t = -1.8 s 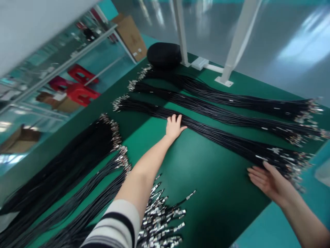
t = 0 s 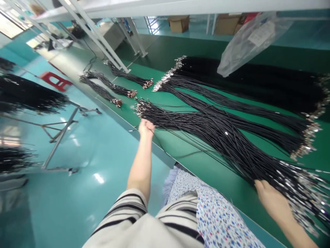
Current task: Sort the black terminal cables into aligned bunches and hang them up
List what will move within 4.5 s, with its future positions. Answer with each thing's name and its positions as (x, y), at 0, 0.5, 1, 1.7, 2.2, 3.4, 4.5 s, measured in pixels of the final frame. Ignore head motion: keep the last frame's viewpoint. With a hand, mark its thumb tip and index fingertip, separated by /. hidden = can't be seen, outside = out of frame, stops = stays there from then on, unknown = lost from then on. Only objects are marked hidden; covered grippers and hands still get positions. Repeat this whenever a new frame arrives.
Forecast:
large loose pile of black terminal cables: (211, 131) (212, 131) (207, 130) (205, 133) (207, 142) (215, 146) (211, 145)
left hand: (147, 117)/(153, 122) (170, 105)/(165, 98) (181, 117)/(190, 121) (199, 119)/(199, 118) (196, 138)/(199, 133) (229, 167)/(239, 156) (229, 162)/(236, 149)
right hand: (259, 188)/(255, 186) (256, 174)/(255, 165) (240, 149)/(232, 141) (249, 150)/(252, 151) (272, 196)/(273, 193) (265, 202)/(263, 206) (263, 205)/(264, 208)

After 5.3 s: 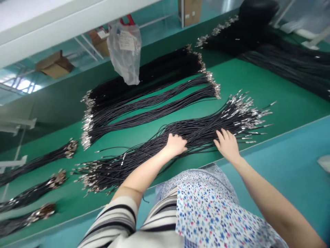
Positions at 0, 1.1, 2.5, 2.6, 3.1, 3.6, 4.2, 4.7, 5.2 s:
small bunch of black terminal cables: hidden (217, 115) (232, 121) (235, 121) (233, 114) (242, 115) (210, 118) (241, 132) (242, 135)
left hand: (188, 149)/(185, 143) (223, 117)/(216, 119) (237, 124)/(233, 129) (239, 126)/(234, 130) (238, 118)/(233, 121) (252, 115)/(245, 120) (217, 118)/(209, 122) (244, 133)/(238, 138) (244, 134)/(241, 139)
right hand: (217, 142)/(218, 134) (224, 138)/(221, 128) (242, 122)/(234, 123) (243, 117)/(237, 122) (255, 117)/(242, 120) (237, 126)/(232, 134) (281, 120)/(280, 120) (265, 116)/(254, 118) (267, 116)/(256, 123)

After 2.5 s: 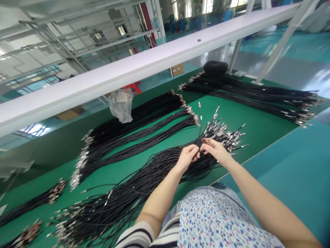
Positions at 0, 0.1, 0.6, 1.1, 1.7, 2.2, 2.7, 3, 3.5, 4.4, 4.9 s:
small bunch of black terminal cables: (197, 145) (199, 145) (195, 140) (202, 140) (175, 145) (203, 154) (206, 156) (203, 156) (201, 164) (203, 153) (200, 144)
left hand: (199, 148)/(200, 152) (201, 149)/(201, 153) (198, 142)/(198, 145) (206, 139)/(205, 144) (181, 144)/(177, 148) (205, 155)/(205, 160) (207, 156)/(209, 160) (203, 154)/(204, 159) (200, 168)/(199, 171) (213, 151)/(210, 161) (203, 141)/(203, 148)
right hand: (203, 145)/(201, 147) (202, 141)/(201, 146) (210, 141)/(205, 143) (199, 149)/(199, 157) (226, 141)/(226, 141) (214, 139)/(211, 141) (219, 139)/(216, 145) (223, 138)/(221, 145) (222, 137)/(221, 143) (200, 149)/(196, 149) (222, 154)/(224, 160)

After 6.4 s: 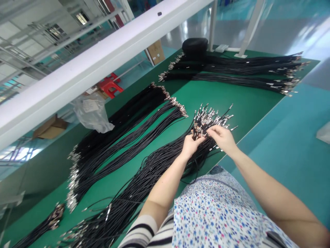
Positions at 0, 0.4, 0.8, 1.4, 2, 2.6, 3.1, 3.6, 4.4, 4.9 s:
small bunch of black terminal cables: (196, 136) (201, 137) (185, 136) (178, 136) (180, 139) (156, 135) (177, 139) (188, 139) (179, 141) (139, 145)
left hand: (206, 137)/(205, 137) (210, 140)/(210, 145) (190, 133)/(190, 137) (186, 131)/(186, 131) (186, 135)/(187, 141) (160, 132)/(161, 139) (185, 136)/(179, 142) (197, 140)/(197, 143) (187, 138)/(188, 140) (148, 141)/(147, 147)
right hand: (209, 130)/(210, 133) (208, 123)/(209, 127) (211, 136)/(215, 142) (197, 152)/(203, 154) (194, 145)/(194, 150) (212, 153)/(212, 157) (209, 148)/(211, 153) (206, 160)/(209, 162) (190, 168)/(196, 168) (212, 151)/(213, 154)

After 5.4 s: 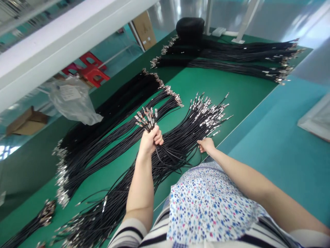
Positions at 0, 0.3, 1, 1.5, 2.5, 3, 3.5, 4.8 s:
small bunch of black terminal cables: (151, 129) (151, 135) (156, 134) (162, 132) (168, 132) (155, 130) (165, 132) (158, 129)
left hand: (159, 126)/(155, 136) (162, 134)/(156, 142) (165, 131)/(167, 134) (169, 128)/(168, 135) (179, 130)/(178, 132) (165, 125)/(165, 128) (174, 129)/(176, 129) (166, 124)/(168, 127)
right hand: (197, 142)/(200, 145) (195, 134)/(197, 139) (194, 142)/(193, 137) (203, 133)/(205, 135) (183, 141)/(186, 143) (188, 141)/(191, 144) (190, 149)/(191, 152) (201, 130)/(203, 131)

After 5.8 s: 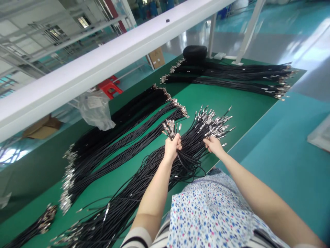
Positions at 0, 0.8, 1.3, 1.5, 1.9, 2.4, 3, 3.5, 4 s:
small bunch of black terminal cables: (172, 136) (168, 136) (172, 137) (172, 138) (148, 139) (162, 140) (165, 139) (167, 135) (173, 135)
left hand: (181, 133)/(181, 137) (175, 132)/(178, 135) (179, 133)/(181, 136) (179, 136)/(182, 138) (155, 135)/(154, 141) (171, 137)/(165, 145) (175, 137)/(170, 145) (176, 135)/(171, 140) (182, 138)/(182, 135)
right hand: (203, 140)/(206, 142) (189, 147)/(191, 150) (178, 143)/(180, 150) (177, 143)/(177, 149) (205, 149)/(205, 152) (205, 148)/(206, 150) (214, 152)/(211, 150) (216, 147)/(217, 149) (179, 126)/(184, 131)

